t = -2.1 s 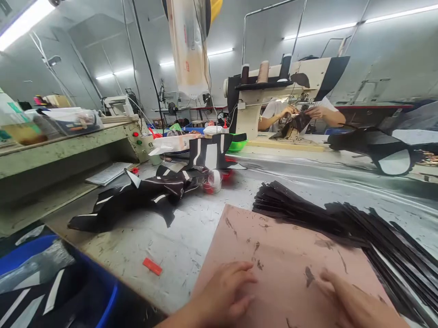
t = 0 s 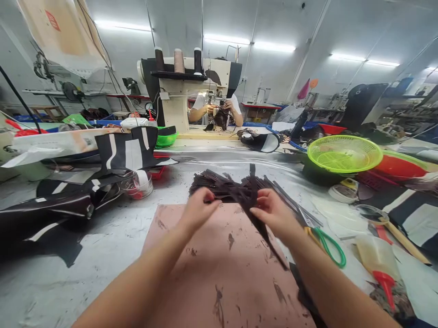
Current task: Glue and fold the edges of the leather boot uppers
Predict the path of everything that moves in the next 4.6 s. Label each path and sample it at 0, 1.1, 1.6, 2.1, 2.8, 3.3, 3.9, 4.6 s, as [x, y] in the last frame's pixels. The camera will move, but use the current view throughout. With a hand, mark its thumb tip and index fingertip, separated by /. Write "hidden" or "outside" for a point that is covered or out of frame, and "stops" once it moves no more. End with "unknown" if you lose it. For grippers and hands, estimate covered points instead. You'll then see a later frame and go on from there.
dark brown zipper: [260, 228] [199, 248] [208, 303] [234, 295] [232, 304] [231, 307] [225, 308] [225, 308]
dark brown zipper: hidden hidden [222, 219] [222, 219] [222, 219] [219, 213] [228, 246] [232, 243]
left hand: [219, 202]/[215, 201] [199, 251]/[193, 246] [175, 289]/[168, 279] unknown
right hand: [253, 207]/[257, 195] [233, 195]/[219, 180] [230, 318]/[212, 314] [246, 324]/[233, 317] outside/[231, 314] [225, 216]/[219, 203] [235, 254]/[225, 248] [236, 253]/[228, 244]

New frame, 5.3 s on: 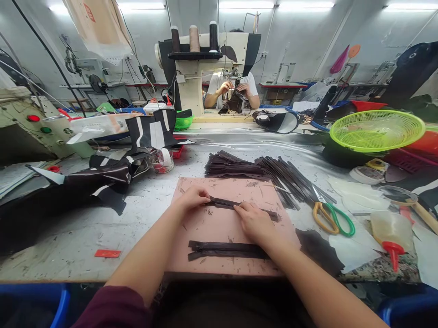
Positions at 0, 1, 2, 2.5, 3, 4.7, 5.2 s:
dark leather boot upper with gold buckle: [99, 176] [99, 176] [88, 188] [115, 126] [202, 199] [212, 196] [214, 207]
dark brown zipper: [238, 207] [222, 170] hidden hidden hidden hidden hidden
left hand: [210, 200]/[209, 201] [198, 186]/[199, 182] [92, 171]/[85, 173] [91, 149]/[102, 139] [173, 182]/[186, 182] [212, 215]/[212, 210] [191, 231]/[190, 236]
right hand: [243, 216]/[234, 208] [224, 168]/[225, 165] unknown

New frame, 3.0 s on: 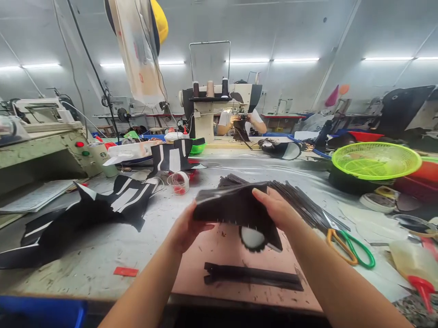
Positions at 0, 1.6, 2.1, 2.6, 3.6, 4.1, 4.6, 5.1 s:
dark leather boot upper with gold buckle: [236, 210] [235, 212] [236, 222] [235, 227] [232, 226] [235, 227] [238, 228] [241, 229]
left hand: [201, 198]/[209, 199] [229, 233]/[228, 229] [210, 248]/[209, 253] [215, 298]/[219, 274] [219, 303]/[220, 278] [217, 304]/[220, 280] [229, 299]/[227, 267] [241, 309]/[242, 267]
right hand: [253, 191]/[256, 196] [233, 237]/[234, 234] [237, 249]/[245, 269] [234, 257]/[237, 273] [233, 259]/[236, 273] unknown

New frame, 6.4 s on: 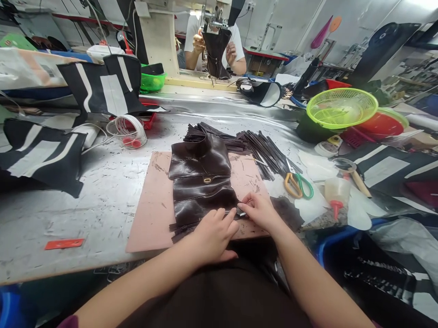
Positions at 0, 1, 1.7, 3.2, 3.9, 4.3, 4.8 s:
scissors with green and yellow handles: [296, 181] [297, 176] [298, 226] [308, 248] [275, 179] stops
left hand: [236, 257]/[233, 225] [237, 258]/[235, 221] [238, 252]/[235, 217] [239, 244]/[238, 211] [236, 221]/[239, 208] [245, 213]/[243, 217] [246, 218]/[246, 220]
right hand: [239, 204]/[244, 206] [287, 191]/[283, 189] [294, 220]/[283, 209] [301, 246]/[299, 224] [250, 212]/[245, 212] [248, 216]/[246, 217] [247, 221]/[251, 220]

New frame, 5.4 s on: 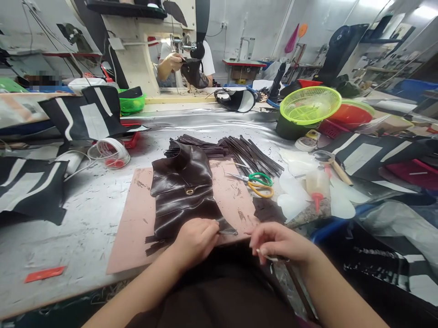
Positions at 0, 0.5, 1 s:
dark leather boot upper with gold buckle: [185, 193] [181, 198] [182, 227]
dark brown zipper: [175, 240] [184, 242] [124, 225]
left hand: [219, 236]/[220, 231] [158, 225]/[148, 234] unknown
right hand: [255, 247]/[254, 250] [198, 190]/[204, 198] [207, 191]/[201, 195]

